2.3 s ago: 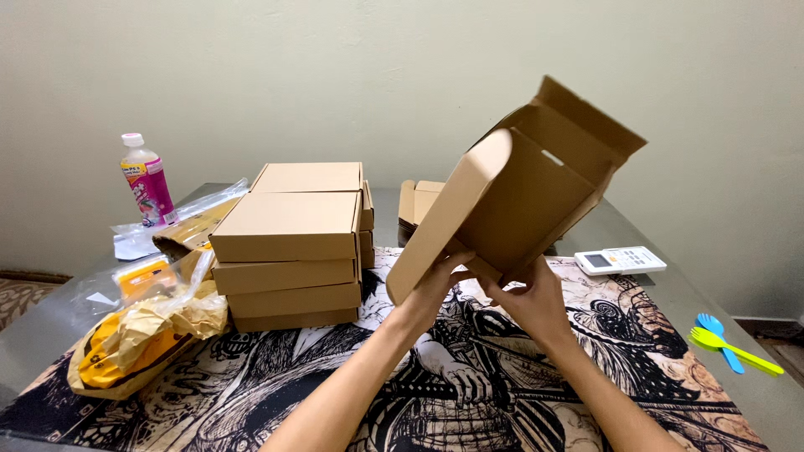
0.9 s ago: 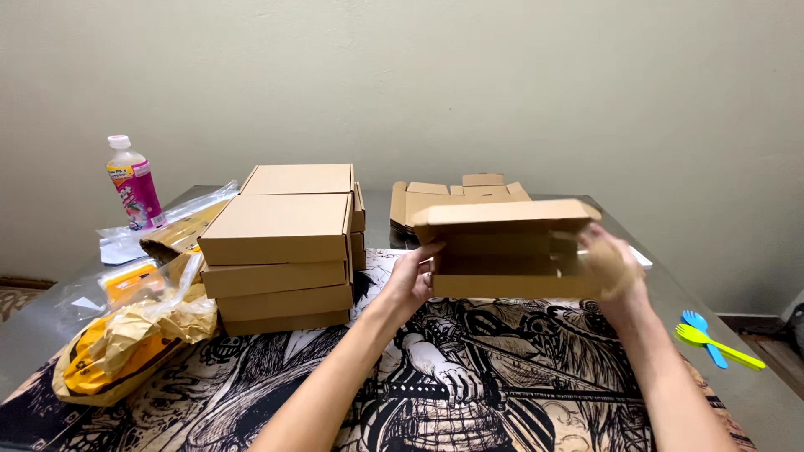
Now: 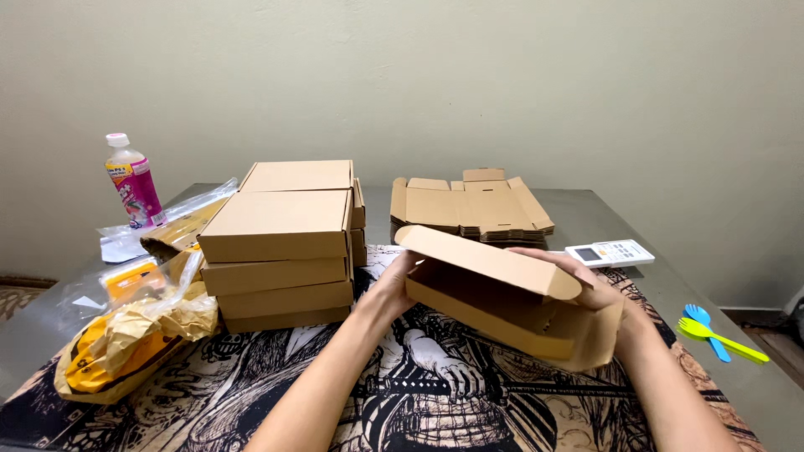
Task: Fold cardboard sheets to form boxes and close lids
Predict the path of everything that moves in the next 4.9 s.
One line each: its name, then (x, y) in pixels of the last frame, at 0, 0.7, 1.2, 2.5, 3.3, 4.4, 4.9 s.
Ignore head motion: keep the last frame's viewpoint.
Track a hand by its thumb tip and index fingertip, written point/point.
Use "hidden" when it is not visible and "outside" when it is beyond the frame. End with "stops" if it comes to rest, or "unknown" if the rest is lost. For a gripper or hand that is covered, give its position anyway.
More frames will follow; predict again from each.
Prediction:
brown cardboard mailer box: (505, 294) (526, 241) (518, 225) (519, 213) (510, 200) (536, 239) (551, 247)
left hand: (432, 248)/(435, 250) (437, 238)/(455, 227) (469, 236)/(444, 207) (503, 287)/(499, 248) (495, 268)/(493, 278) (503, 339)/(500, 257) (500, 313)/(496, 274)
right hand: (541, 302)/(509, 247) (557, 252)/(553, 261) (538, 234)/(544, 235) (561, 225)/(546, 236) (523, 234)/(519, 242) (492, 269)/(498, 273) (504, 260)/(514, 270)

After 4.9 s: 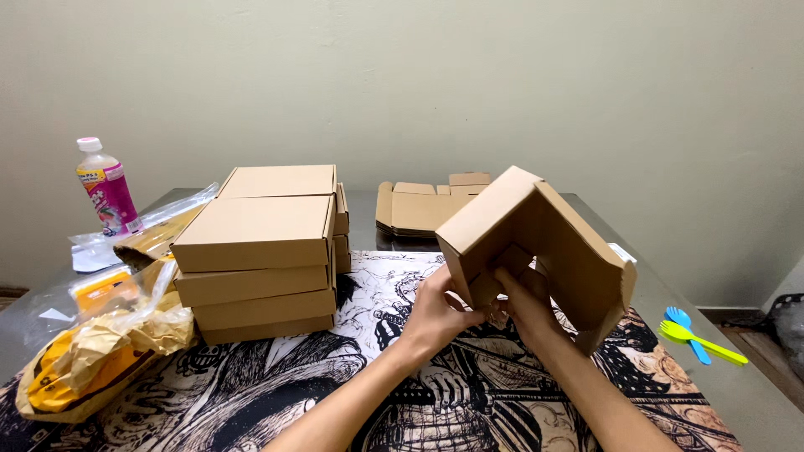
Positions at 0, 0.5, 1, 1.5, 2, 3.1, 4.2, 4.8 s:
brown cardboard mailer box: (534, 251) (572, 283) (567, 287) (549, 258) (525, 243) (467, 224) (485, 234) (477, 229)
left hand: (484, 318)/(479, 278) (477, 314)/(481, 270) (475, 313)/(481, 262) (484, 314)/(478, 284) (485, 313)/(474, 281) (484, 281)/(461, 260) (455, 274)/(411, 224) (465, 271)/(415, 219)
right hand: (488, 265)/(498, 275) (492, 265)/(494, 277) (494, 266)/(494, 277) (496, 258)/(500, 263) (491, 271)/(497, 273) (507, 246)/(502, 258) (545, 246)/(547, 241) (534, 243)/(523, 246)

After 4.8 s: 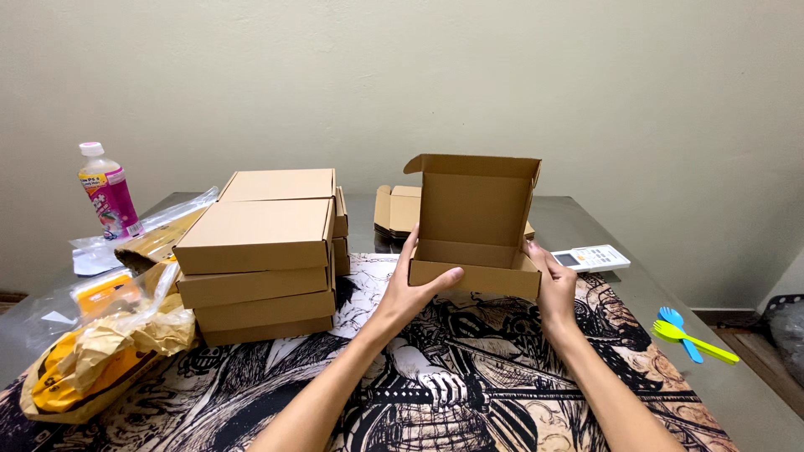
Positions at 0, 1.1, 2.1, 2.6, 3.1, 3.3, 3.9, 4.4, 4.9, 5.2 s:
brown cardboard mailer box: (475, 232) (492, 245) (475, 244) (481, 249) (496, 255) (500, 264) (474, 270) (491, 273) (518, 247) (530, 251)
left hand: (464, 273)/(415, 223) (479, 301)/(432, 227) (456, 276)/(423, 247) (464, 286)/(424, 232) (473, 305)/(437, 229) (477, 311)/(442, 234) (457, 297)/(422, 221) (477, 315)/(451, 214) (494, 312)/(480, 261) (496, 309)/(475, 261)
right hand: (531, 245)/(521, 249) (535, 248)/(537, 241) (526, 252)/(529, 252) (534, 244)/(530, 249) (540, 248)/(531, 251) (536, 257)/(527, 257) (509, 281)/(511, 275) (488, 289)/(508, 280) (498, 276)/(503, 262) (491, 278)/(495, 268)

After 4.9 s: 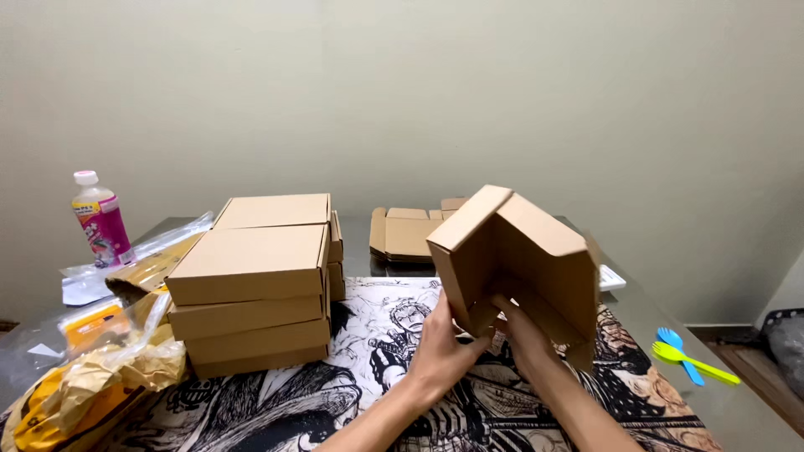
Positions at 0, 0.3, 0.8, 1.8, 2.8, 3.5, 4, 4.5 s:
brown cardboard mailer box: (513, 270) (525, 274) (531, 285) (543, 283) (536, 276) (469, 247) (455, 244) (465, 255)
left hand: (490, 337)/(474, 286) (492, 334)/(469, 285) (488, 342)/(470, 291) (483, 331)/(468, 291) (482, 329)/(464, 290) (471, 312)/(447, 299) (463, 310)/(450, 309) (476, 323)/(424, 314)
right hand: (494, 299)/(499, 285) (487, 301)/(491, 291) (484, 304)/(485, 301) (481, 305)/(483, 293) (487, 314)/(480, 305) (480, 295)/(486, 289) (481, 293)/(485, 290) (480, 296)/(492, 301)

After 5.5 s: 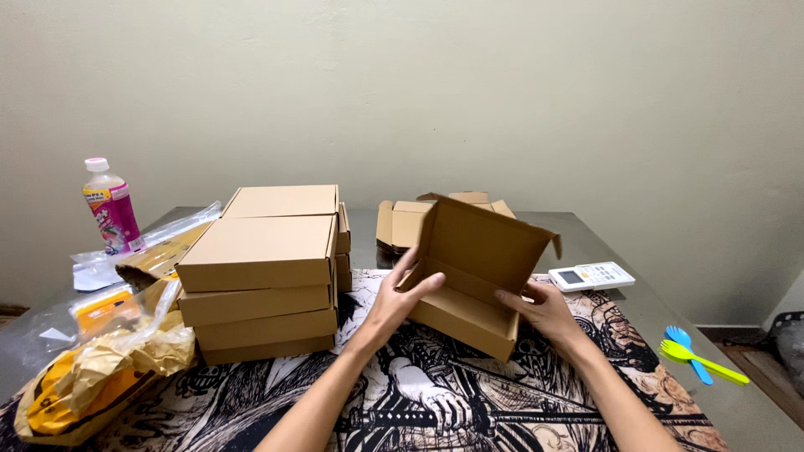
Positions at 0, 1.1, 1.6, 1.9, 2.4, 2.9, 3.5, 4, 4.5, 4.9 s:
brown cardboard mailer box: (477, 274) (496, 268) (493, 267) (488, 261) (459, 287) stops
left hand: (442, 275)/(415, 243) (471, 334)/(436, 240) (474, 326)/(435, 237) (466, 304)/(424, 239) (443, 271)/(405, 255) (426, 262)/(399, 250) (427, 259)/(401, 241) (422, 260)/(405, 247) stops
right hand: (495, 292)/(497, 274) (563, 264)/(543, 277) (531, 252)/(528, 250) (534, 268)/(535, 254) (523, 275)/(516, 265) (524, 262)/(513, 249) (527, 257)/(517, 258) (522, 254)/(514, 266) (522, 254)/(514, 260) (519, 272)/(517, 255)

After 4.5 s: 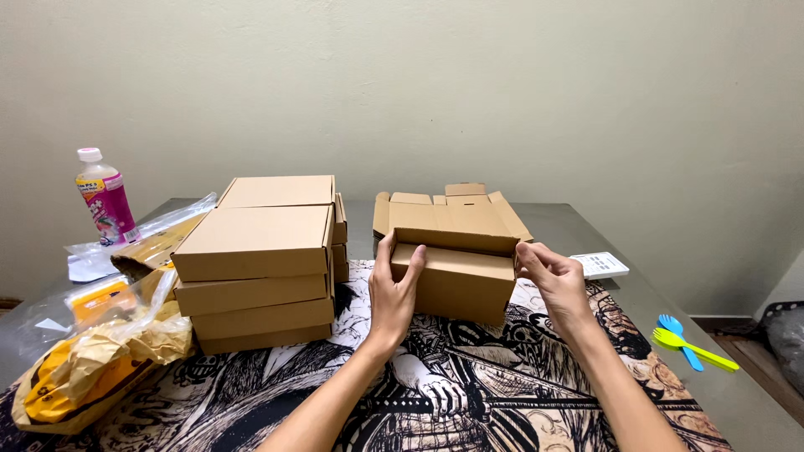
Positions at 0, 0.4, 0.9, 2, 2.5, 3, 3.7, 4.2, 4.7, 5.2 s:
left hand: (419, 249)/(400, 230) (421, 250)/(403, 235) (421, 249)/(403, 234) (420, 246)/(402, 229) (418, 243)/(400, 225) (423, 241)/(412, 227) (416, 234)/(408, 220) stops
right hand: (517, 245)/(509, 251) (514, 263)/(512, 246) (511, 272)/(506, 242) (514, 249)/(509, 240) (516, 251)/(511, 245) (521, 254)/(516, 257) (504, 269)/(514, 268) (502, 270)/(508, 263) (520, 269)/(504, 267) (520, 272)/(502, 268)

